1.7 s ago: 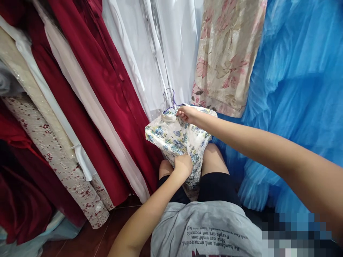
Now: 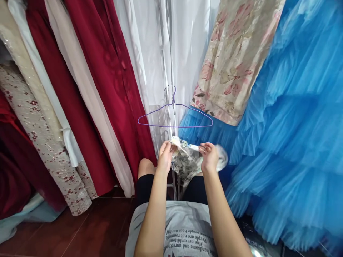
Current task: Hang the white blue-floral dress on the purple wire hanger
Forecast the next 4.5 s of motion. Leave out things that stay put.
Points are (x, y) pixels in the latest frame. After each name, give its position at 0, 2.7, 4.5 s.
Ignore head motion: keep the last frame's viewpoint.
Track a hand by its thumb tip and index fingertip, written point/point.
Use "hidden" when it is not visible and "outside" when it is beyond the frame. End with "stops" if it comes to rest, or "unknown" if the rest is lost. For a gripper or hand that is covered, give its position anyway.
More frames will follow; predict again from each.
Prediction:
white dress with blue floral print: (188, 161) (177, 148) (177, 143)
left hand: (172, 143)/(173, 144) (149, 119)/(150, 118) (140, 120)/(142, 125)
right hand: (209, 144)/(205, 147) (207, 126)/(221, 110) (207, 114)/(199, 120)

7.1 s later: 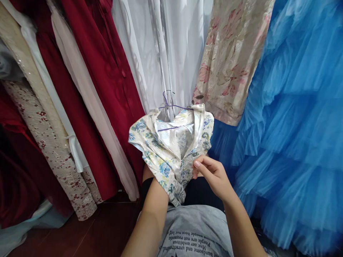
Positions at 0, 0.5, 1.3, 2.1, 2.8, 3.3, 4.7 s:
white dress with blue floral print: (173, 150) (170, 152) (172, 149) (174, 145) (176, 148) (173, 149) (170, 142)
right hand: (196, 163)/(195, 170) (179, 163)/(181, 165) (176, 162)/(177, 164) (179, 163)/(182, 166) (176, 170)/(182, 169) (179, 165)/(184, 169) (172, 127)/(175, 133)

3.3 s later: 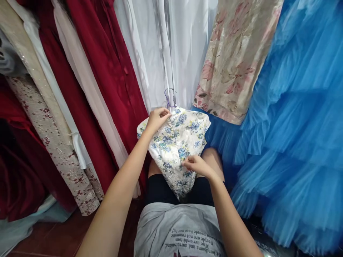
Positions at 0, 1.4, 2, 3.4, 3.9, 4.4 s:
white dress with blue floral print: (176, 146) (172, 140) (186, 158) (201, 165) (194, 150) (174, 152)
left hand: (172, 114)/(171, 114) (146, 107)/(143, 105) (170, 143)/(167, 140) (196, 173)/(192, 163) (179, 152)/(182, 155) (152, 123)/(154, 129)
right hand: (181, 162)/(186, 167) (175, 125)/(177, 131) (209, 144)/(208, 150) (220, 125)/(223, 136) (214, 110)/(217, 117) (176, 116)/(181, 117)

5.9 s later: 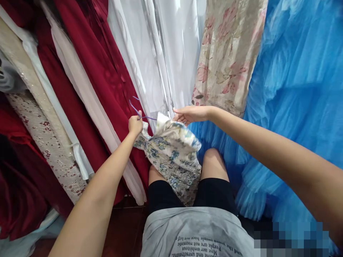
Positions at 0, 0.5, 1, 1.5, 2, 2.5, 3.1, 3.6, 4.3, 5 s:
white dress with blue floral print: (173, 151) (148, 174) (174, 144) (181, 150) (181, 145) (180, 148) (180, 145) (182, 143) (182, 145) (182, 149)
purple wire hanger: (147, 120) (147, 132) (169, 111) (175, 118) stops
left hand: (142, 112)/(142, 122) (169, 105)/(171, 111) (160, 141)/(161, 139) (173, 161)/(167, 156) (184, 169)/(182, 166) (183, 170)/(183, 174) (186, 183)/(185, 188) (193, 182)/(194, 182) (179, 115)/(179, 119) (173, 109)/(174, 113)
right hand: (172, 110)/(174, 120) (175, 136)/(175, 122) (192, 121)/(196, 109) (181, 153)/(177, 148) (178, 167)/(180, 166) (182, 145)/(188, 143) (175, 117)/(183, 113) (180, 116)/(185, 114) (179, 116)/(177, 113) (182, 124)/(178, 117)

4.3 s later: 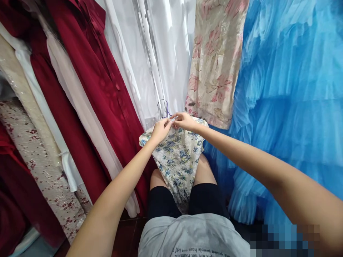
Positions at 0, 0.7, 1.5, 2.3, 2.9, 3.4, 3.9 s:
white dress with blue floral print: (177, 151) (176, 155) (182, 158) (186, 177) (185, 177) (173, 158) (181, 154)
left hand: (173, 123)/(173, 127) (167, 117)/(168, 120) (156, 148)/(156, 150) (178, 146)/(184, 148) (159, 173)/(157, 183) (143, 143)/(145, 139) (158, 131)/(158, 133)
right hand: (173, 124)/(171, 121) (176, 131)/(172, 124) (196, 151)/(196, 133) (179, 159)/(180, 159) (192, 143)/(196, 143) (182, 136)/(186, 136) (194, 126)/(196, 115)

